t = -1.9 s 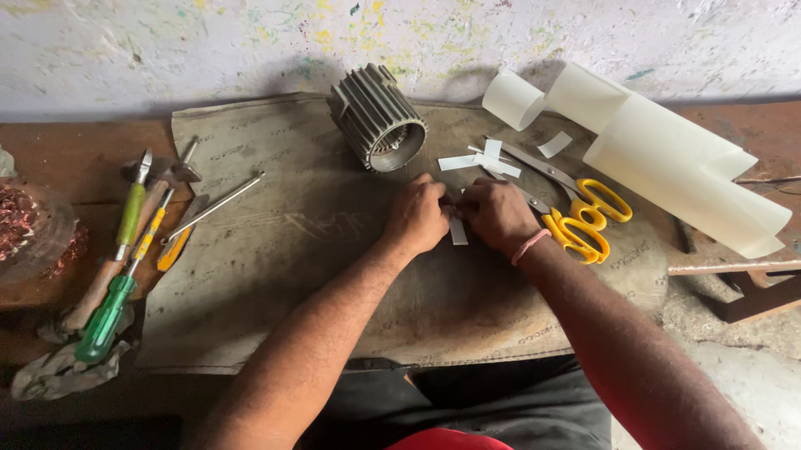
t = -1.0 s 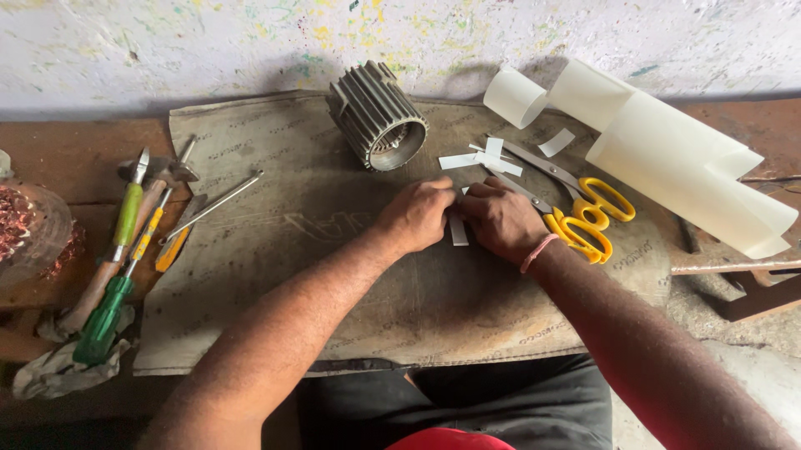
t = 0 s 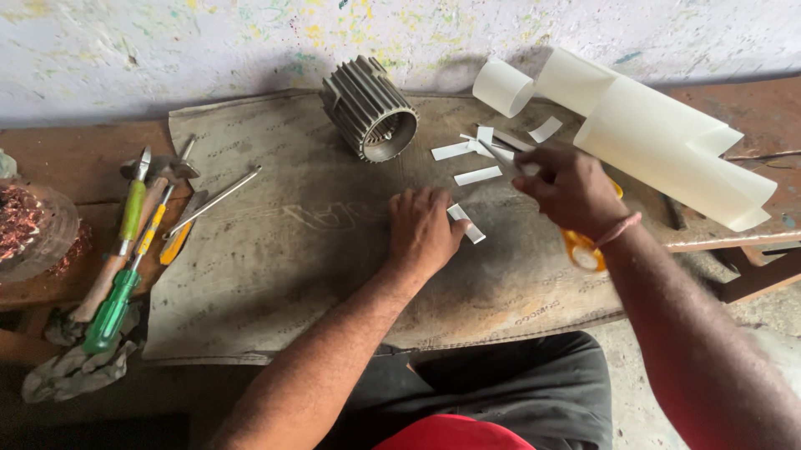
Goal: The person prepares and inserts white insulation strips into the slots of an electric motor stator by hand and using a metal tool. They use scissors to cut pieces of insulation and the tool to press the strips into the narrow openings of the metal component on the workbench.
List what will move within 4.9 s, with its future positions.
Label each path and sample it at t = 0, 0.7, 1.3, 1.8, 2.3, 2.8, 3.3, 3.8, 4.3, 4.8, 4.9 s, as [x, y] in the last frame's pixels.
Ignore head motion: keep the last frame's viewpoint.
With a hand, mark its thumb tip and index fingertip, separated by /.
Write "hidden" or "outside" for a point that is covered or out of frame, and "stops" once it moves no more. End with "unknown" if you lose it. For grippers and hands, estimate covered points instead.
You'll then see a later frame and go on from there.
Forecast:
yellow-handled scissors: [551, 202] [554, 249] [544, 223] [546, 230] [541, 230] [542, 229] [533, 229] [538, 235] [577, 195] [547, 194] [547, 194]
white insulation strip: [467, 224] [467, 224] [473, 228] [473, 233] [467, 231] [469, 219] [454, 215] [460, 220] [467, 211] [435, 128] [441, 113]
left hand: [465, 224]/[447, 202] [450, 221]/[445, 210] [462, 244]/[450, 232] [460, 249]/[450, 236] [459, 245]/[447, 235] [469, 250]/[446, 220] [433, 226]/[456, 187] [432, 233]/[448, 199] [447, 215]/[455, 198] [435, 137]/[435, 134] [420, 128]/[421, 105]
right hand: [521, 183]/[521, 165] [478, 226]/[499, 228] [483, 214]/[478, 209] [477, 229]/[488, 223] [475, 222]/[485, 220] [480, 205]/[482, 195] [481, 236]/[456, 216] [489, 253]/[461, 227] [528, 178]/[511, 170] [446, 127]/[441, 122] [447, 117]/[446, 109]

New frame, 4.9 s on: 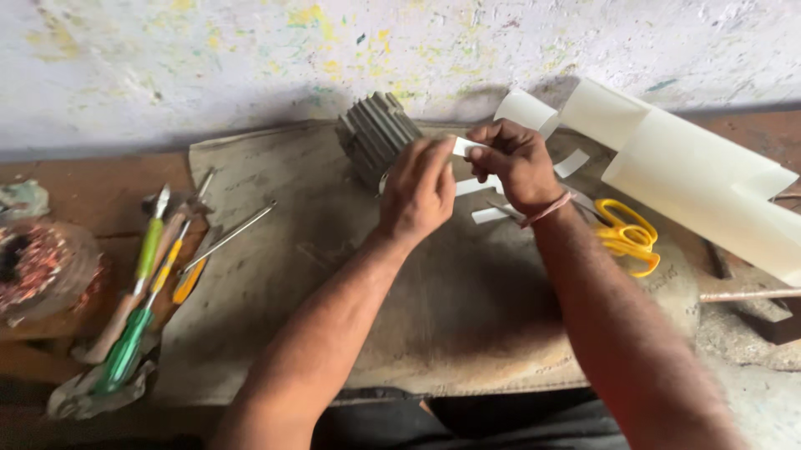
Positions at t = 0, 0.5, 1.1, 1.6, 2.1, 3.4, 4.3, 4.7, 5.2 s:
white insulation strip: [468, 149] [457, 164] [450, 162] [451, 168] [438, 175] hidden hidden hidden hidden
left hand: [444, 166]/[446, 143] [448, 162]/[450, 152] [441, 160]/[440, 159] [440, 159]/[437, 154] [370, 106]/[356, 110] stops
right hand: [475, 151]/[475, 142] [466, 169]/[466, 164] [454, 180]/[451, 160] [456, 175]/[459, 165] [442, 183]/[448, 171] [414, 160]/[411, 153] [419, 191]/[406, 163] [419, 179]/[411, 155] [419, 181]/[416, 164]

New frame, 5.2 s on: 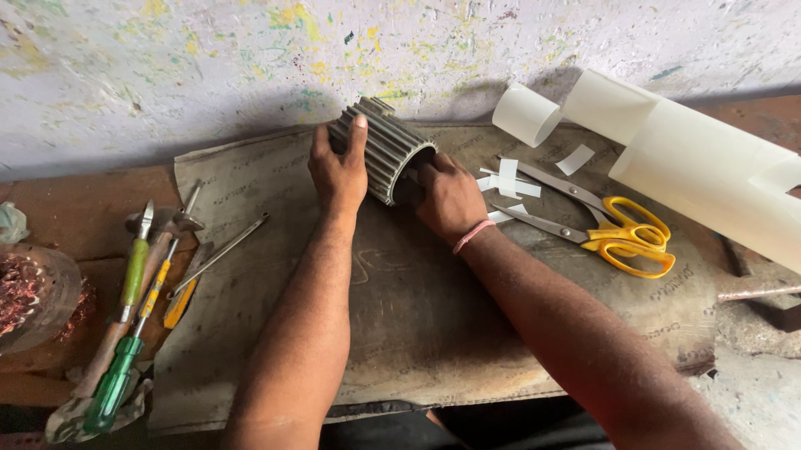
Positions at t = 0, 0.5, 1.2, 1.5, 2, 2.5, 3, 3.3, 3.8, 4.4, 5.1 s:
left hand: [362, 120]/[346, 122] [361, 120]/[345, 123] [360, 120]/[345, 124] [364, 120]/[342, 118] [357, 129]/[359, 121] [358, 127]/[363, 123] [362, 123]/[364, 125] [361, 125]/[365, 121] [366, 119]/[366, 125] stops
right hand: [416, 190]/[412, 173] [409, 193]/[402, 168] [410, 195]/[408, 175] [413, 189]/[409, 170] [425, 175]/[437, 141] [423, 173]/[437, 152] [418, 167]/[437, 154] [421, 172]/[437, 156] [417, 195]/[411, 167] [420, 186]/[407, 166] [418, 168]/[440, 148]

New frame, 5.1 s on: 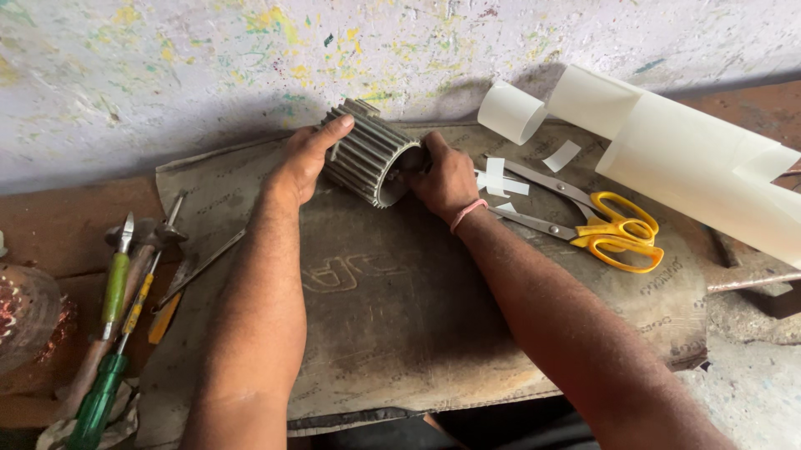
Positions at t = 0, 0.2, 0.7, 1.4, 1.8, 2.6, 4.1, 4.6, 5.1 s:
left hand: [345, 122]/[347, 133] [342, 123]/[348, 132] [342, 122]/[349, 127] [344, 123]/[347, 129] [344, 123]/[350, 125] [344, 123]/[346, 129] [340, 126]/[338, 132] [342, 124]/[339, 132] [341, 119]/[332, 109]
right hand: [402, 172]/[423, 151] [405, 168]/[422, 152] [405, 164]/[415, 143] [395, 171]/[417, 156] [396, 170]/[415, 156] [399, 176]/[418, 158] [401, 171]/[416, 158] [398, 177]/[417, 138] [531, 166]/[550, 153]

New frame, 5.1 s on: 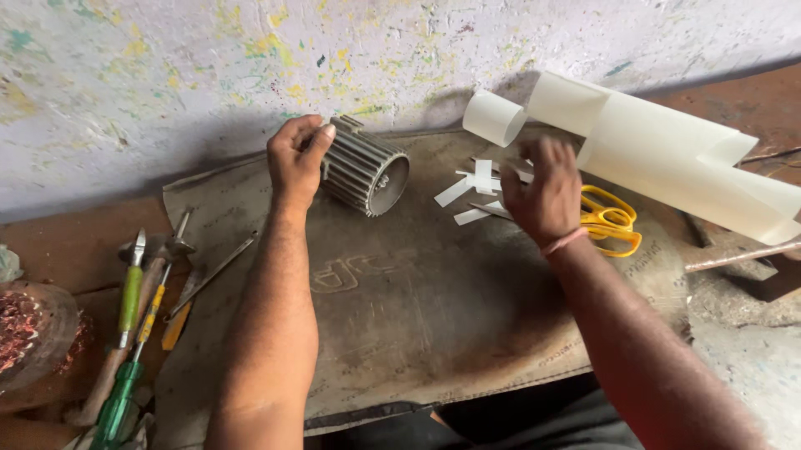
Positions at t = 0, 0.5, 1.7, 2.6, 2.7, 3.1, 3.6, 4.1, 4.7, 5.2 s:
yellow-handled scissors: [569, 228] [569, 228] [569, 228] [569, 228] [569, 228] [569, 228] [569, 228] [569, 228] [573, 233] [594, 270]
white insulation strip: [454, 191] [460, 189] [479, 269] [480, 273] [478, 271] [479, 273] [478, 274] [478, 274] [500, 281] [506, 285]
left hand: [332, 132]/[324, 124] [457, 203]/[450, 190] [464, 247]/[482, 243] [469, 249]/[467, 197] [466, 247]/[467, 201] [466, 246]/[469, 216] [462, 245]/[472, 227] [457, 249]/[469, 239] [487, 280]/[484, 212] [477, 285]/[479, 225]
right hand: [508, 165]/[523, 153] [525, 172]/[527, 165] [523, 178]/[523, 173] [475, 254]/[476, 236] [475, 253]/[473, 236] [476, 254]/[467, 237] [480, 255]/[468, 244] [486, 260]/[479, 256] [534, 234]/[511, 220] [508, 268]/[510, 261]

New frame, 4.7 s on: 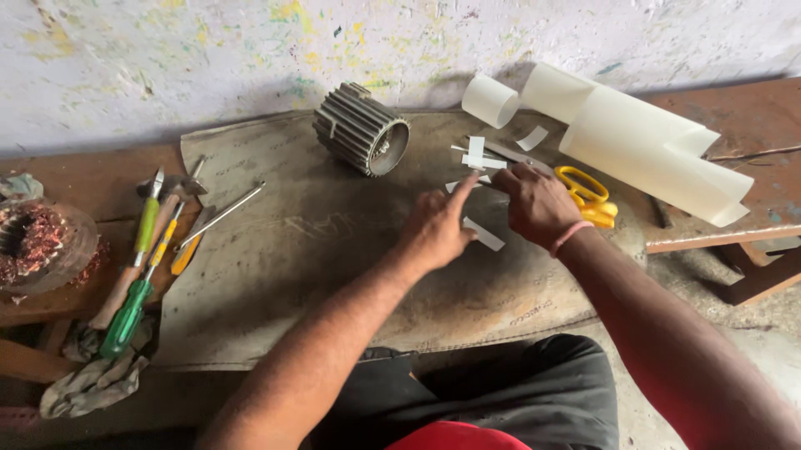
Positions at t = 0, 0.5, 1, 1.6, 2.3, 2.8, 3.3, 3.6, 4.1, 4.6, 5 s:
yellow-handled scissors: [551, 200] [565, 229] [555, 236] [565, 234] [546, 227] [551, 234] [572, 215] stops
white insulation strip: [483, 234] [487, 232] [476, 226] [484, 219] [466, 219] [471, 218] [476, 216] [485, 211] [471, 202] [410, 176] hidden
left hand: [473, 236]/[474, 172] [463, 237]/[468, 177] [466, 234]/[466, 175] [479, 245]/[447, 180] [445, 230]/[462, 184] [445, 227]/[458, 189] [458, 220]/[461, 200] [464, 212]/[465, 207] [387, 148]/[322, 98] [379, 153]/[325, 95] [361, 139]/[322, 101]
right hand: [516, 196]/[497, 184] [491, 223]/[493, 218] [476, 222]/[491, 223] [504, 195]/[502, 192] [493, 227]/[465, 215] [495, 239]/[472, 226] [513, 208]/[502, 203] [495, 216]/[484, 192] [487, 205]/[485, 201] [428, 183]/[423, 181] [375, 164]/[376, 159]

